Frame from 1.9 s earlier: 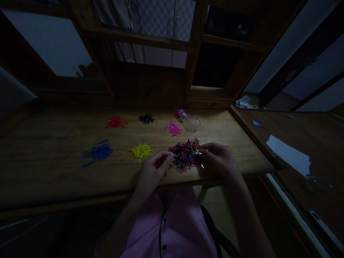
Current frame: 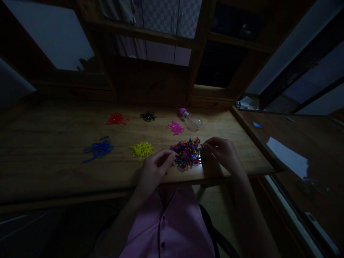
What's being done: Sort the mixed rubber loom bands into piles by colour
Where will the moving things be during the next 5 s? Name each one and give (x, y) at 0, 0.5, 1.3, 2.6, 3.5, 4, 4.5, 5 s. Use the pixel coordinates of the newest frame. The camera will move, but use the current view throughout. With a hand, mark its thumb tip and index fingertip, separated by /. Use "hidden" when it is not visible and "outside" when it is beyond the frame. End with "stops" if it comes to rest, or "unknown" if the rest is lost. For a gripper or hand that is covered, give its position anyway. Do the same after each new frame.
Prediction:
yellow loom band: hidden hidden (193, 145) (148, 143) hidden hidden hidden hidden
left hand: (175, 155)/(176, 158) (175, 155)/(176, 158) (187, 153)/(186, 144) (181, 163)/(183, 159) (181, 151)/(180, 150) (188, 139)/(188, 140) (177, 140)/(179, 140) (172, 148)/(175, 148)
right hand: (205, 145)/(204, 146) (209, 142)/(206, 143) (199, 149)/(192, 147) (151, 146)/(147, 143) (217, 143)/(214, 144) (218, 146)/(213, 147) stops

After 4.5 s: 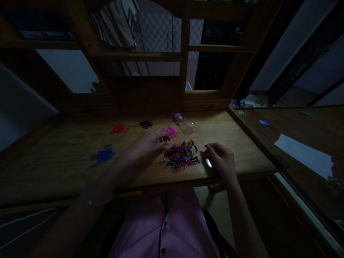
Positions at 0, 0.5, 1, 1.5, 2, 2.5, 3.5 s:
pink loom band: hidden (168, 149) (168, 147) (167, 144) (175, 134) hidden hidden
left hand: (169, 143)/(172, 142) (166, 151)/(169, 151) (169, 150)/(172, 143) (170, 144)/(171, 141) (175, 138)/(178, 138) (180, 153)/(179, 155) (176, 150)/(176, 149)

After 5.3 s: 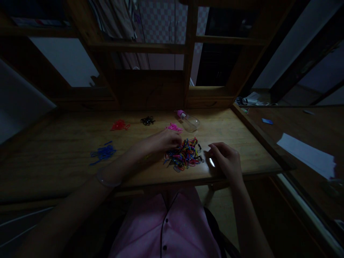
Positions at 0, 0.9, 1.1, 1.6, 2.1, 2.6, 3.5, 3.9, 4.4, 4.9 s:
pink loom band: (180, 143) (170, 127) hidden hidden hidden hidden hidden hidden hidden hidden
pink loom band: hidden hidden hidden (180, 142) (174, 129) hidden hidden hidden hidden hidden
few blue loom bands: hidden hidden hidden hidden hidden hidden hidden (170, 160) (178, 167) (179, 165)
left hand: (180, 145)/(180, 148) (170, 128)/(174, 126) (174, 132)/(179, 129) (178, 144)/(178, 143) (173, 129)/(176, 129) (173, 130)/(177, 130) (172, 161)/(173, 155) (168, 163)/(167, 163) (178, 169)/(177, 170) (176, 166)/(179, 166)

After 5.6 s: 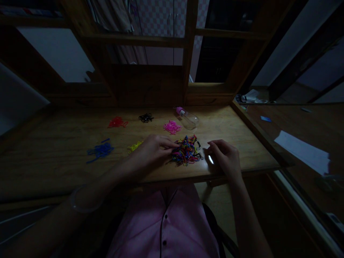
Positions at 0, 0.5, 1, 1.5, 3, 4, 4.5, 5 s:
few blue loom bands: (176, 148) (190, 153) hidden hidden (90, 145) hidden hidden hidden
left hand: (174, 151)/(182, 148) (187, 154)/(195, 157) (196, 154)/(196, 161) (194, 153)/(200, 156) (91, 143)/(93, 139) (179, 160)/(182, 161) (177, 162)/(183, 156) (171, 157)/(174, 157)
right hand: (212, 144)/(209, 145) (212, 144)/(209, 145) (212, 143)/(209, 146) (212, 143)/(209, 145) (212, 144)/(209, 145) (212, 144)/(209, 146) (195, 165)/(194, 159) (193, 162)/(191, 161)

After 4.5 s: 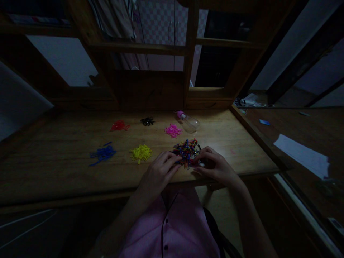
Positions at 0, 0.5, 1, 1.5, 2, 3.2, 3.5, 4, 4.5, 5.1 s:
small bunch of blue loom bands: hidden hidden hidden hidden hidden (190, 147) (194, 150) (192, 151) (194, 153) (190, 154)
left hand: (178, 166)/(184, 160) (173, 160)/(175, 161) (171, 160)/(174, 161) (170, 159)/(172, 161) (170, 159)/(172, 161) (171, 160)/(174, 160) (172, 161)/(175, 160) (176, 165)/(179, 160) (174, 161)/(177, 158) (171, 157)/(171, 155)
right hand: (196, 169)/(195, 162) (194, 165)/(192, 164) (197, 161)/(196, 156) (193, 163)/(192, 163) (196, 155)/(196, 151) (191, 150)/(189, 147) (193, 150)/(191, 144) (195, 152)/(192, 148) (195, 154)/(193, 152) (194, 157)/(190, 152)

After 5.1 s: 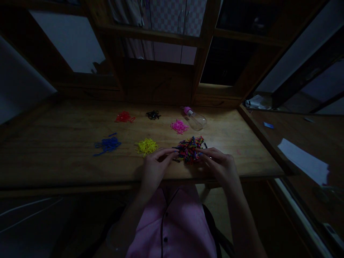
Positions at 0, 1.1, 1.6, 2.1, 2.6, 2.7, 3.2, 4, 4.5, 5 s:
small bunch of blue loom bands: (197, 152) (190, 151) (188, 153) (178, 160) (117, 143) hidden hidden hidden hidden hidden
left hand: (178, 153)/(178, 152) (176, 151)/(174, 151) (181, 157)/(180, 152) (166, 152)/(173, 143) (107, 143)/(121, 133) unknown
right hand: (202, 155)/(197, 149) (191, 151)/(187, 147) (193, 155)/(187, 147) (189, 164)/(179, 158) (212, 158)/(204, 147) (213, 158)/(206, 149) (216, 151)/(214, 149) (205, 161)/(204, 157) (195, 162)/(188, 158) (202, 164)/(201, 160)

